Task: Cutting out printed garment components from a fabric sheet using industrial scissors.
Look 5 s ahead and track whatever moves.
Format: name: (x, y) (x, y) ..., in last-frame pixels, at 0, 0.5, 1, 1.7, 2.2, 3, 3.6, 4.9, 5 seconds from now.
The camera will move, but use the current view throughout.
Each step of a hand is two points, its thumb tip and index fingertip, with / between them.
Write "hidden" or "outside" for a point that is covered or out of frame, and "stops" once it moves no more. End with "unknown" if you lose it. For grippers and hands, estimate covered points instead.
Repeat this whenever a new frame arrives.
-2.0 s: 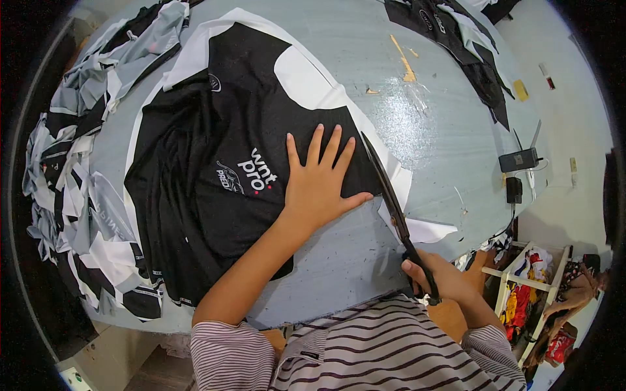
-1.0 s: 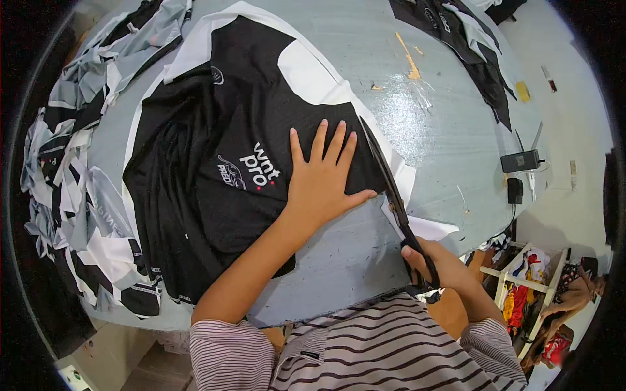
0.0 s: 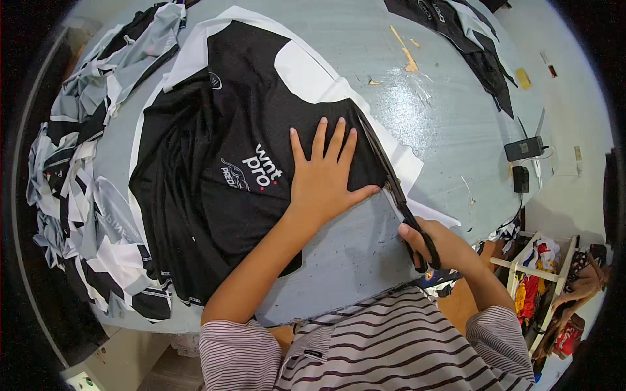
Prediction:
large black scissors: (397, 194) (395, 188) (393, 188) (396, 183) (398, 184) (405, 196) (436, 220) (443, 233) (443, 237)
black printed jersey fabric with white border: hidden hidden hidden hidden hidden (233, 146) (254, 160) (278, 106) (297, 103)
right hand: (398, 226)/(410, 246) (398, 219)/(405, 239) (393, 218)/(404, 239) (396, 210)/(407, 234) (397, 211)/(411, 231) (413, 224)/(417, 244) (457, 261)/(470, 250) (451, 268)/(461, 254) (450, 270)/(459, 258)

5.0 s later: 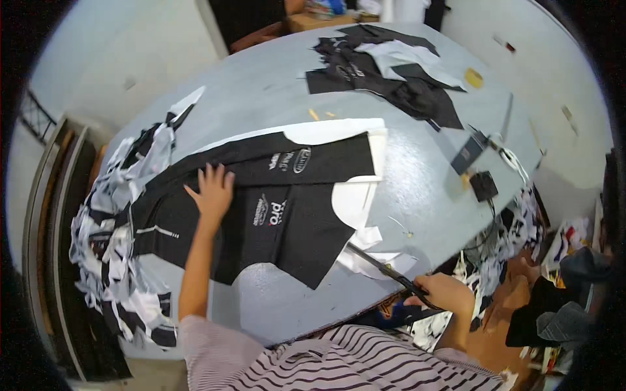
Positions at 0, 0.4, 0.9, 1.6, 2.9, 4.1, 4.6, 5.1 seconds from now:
large black scissors: (393, 275) (404, 273) (396, 275) (379, 314) (428, 298) (374, 275) (375, 275) (380, 277)
black printed jersey fabric with white border: (256, 195) (220, 198) (237, 203) (242, 200) (229, 209) hidden hidden (226, 215)
left hand: (227, 180)/(212, 165) (197, 186)/(185, 170) (318, 282)/(316, 251) (308, 164)/(301, 150) (313, 274)/(302, 234) unknown
right hand: (405, 304)/(421, 290) (427, 304)/(440, 288) (428, 311)/(429, 293) (392, 347)/(401, 342) (441, 341)/(447, 318) (391, 310)/(400, 303) (390, 305)/(406, 303) (395, 307)/(413, 306)

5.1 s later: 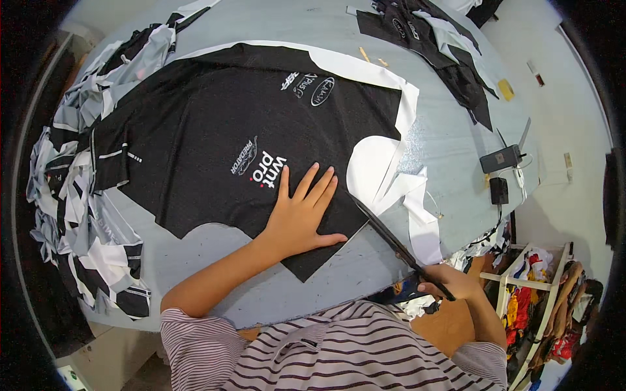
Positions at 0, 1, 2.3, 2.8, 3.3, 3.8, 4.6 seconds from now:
large black scissors: (403, 252) (386, 248) (384, 246) (378, 255) (375, 263) (374, 254) (378, 258)
right hand: (417, 288)/(427, 288) (398, 287)/(400, 288) (385, 286)/(392, 292) (373, 294)/(386, 302) (374, 305)/(385, 310) (375, 293)/(378, 300) (375, 290)/(382, 301)

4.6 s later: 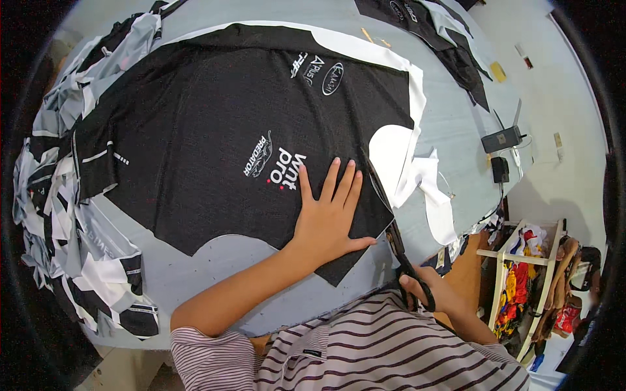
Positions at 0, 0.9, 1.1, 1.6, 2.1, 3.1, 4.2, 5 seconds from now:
large black scissors: (397, 242) (395, 240) (397, 237) (410, 225) (426, 224) (405, 223) (405, 220) (403, 225)
black printed jersey fabric with white border: (249, 135) (247, 134) (258, 133) (245, 156) (270, 199) (248, 180) hidden hidden
left hand: (372, 242)/(357, 175) (371, 235)/(354, 173) (329, 161)/(308, 120) (206, 198)/(170, 182) (345, 198)/(340, 160) (350, 172)/(346, 117) unknown
right hand: (399, 276)/(403, 285) (392, 279)/(397, 288) (400, 275)/(403, 287) (427, 268)/(429, 265) (446, 264)/(449, 245) (414, 265)/(418, 269) (410, 262)/(420, 266) (409, 264)/(415, 271)

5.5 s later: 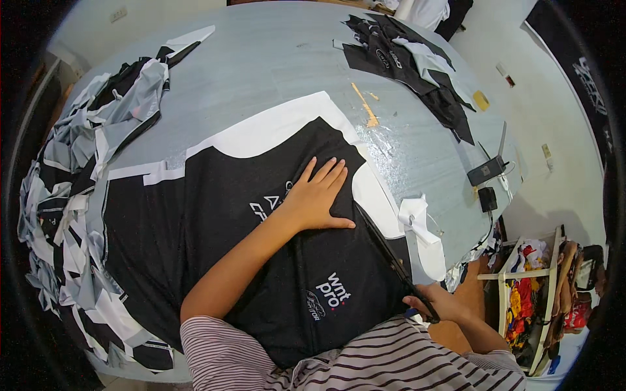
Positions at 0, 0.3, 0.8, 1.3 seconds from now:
large black scissors: (396, 264) (393, 262) (385, 249) (383, 247)
right hand: (404, 299)/(412, 305) (397, 295)/(405, 302) (387, 277)/(398, 292) (385, 276)/(400, 293)

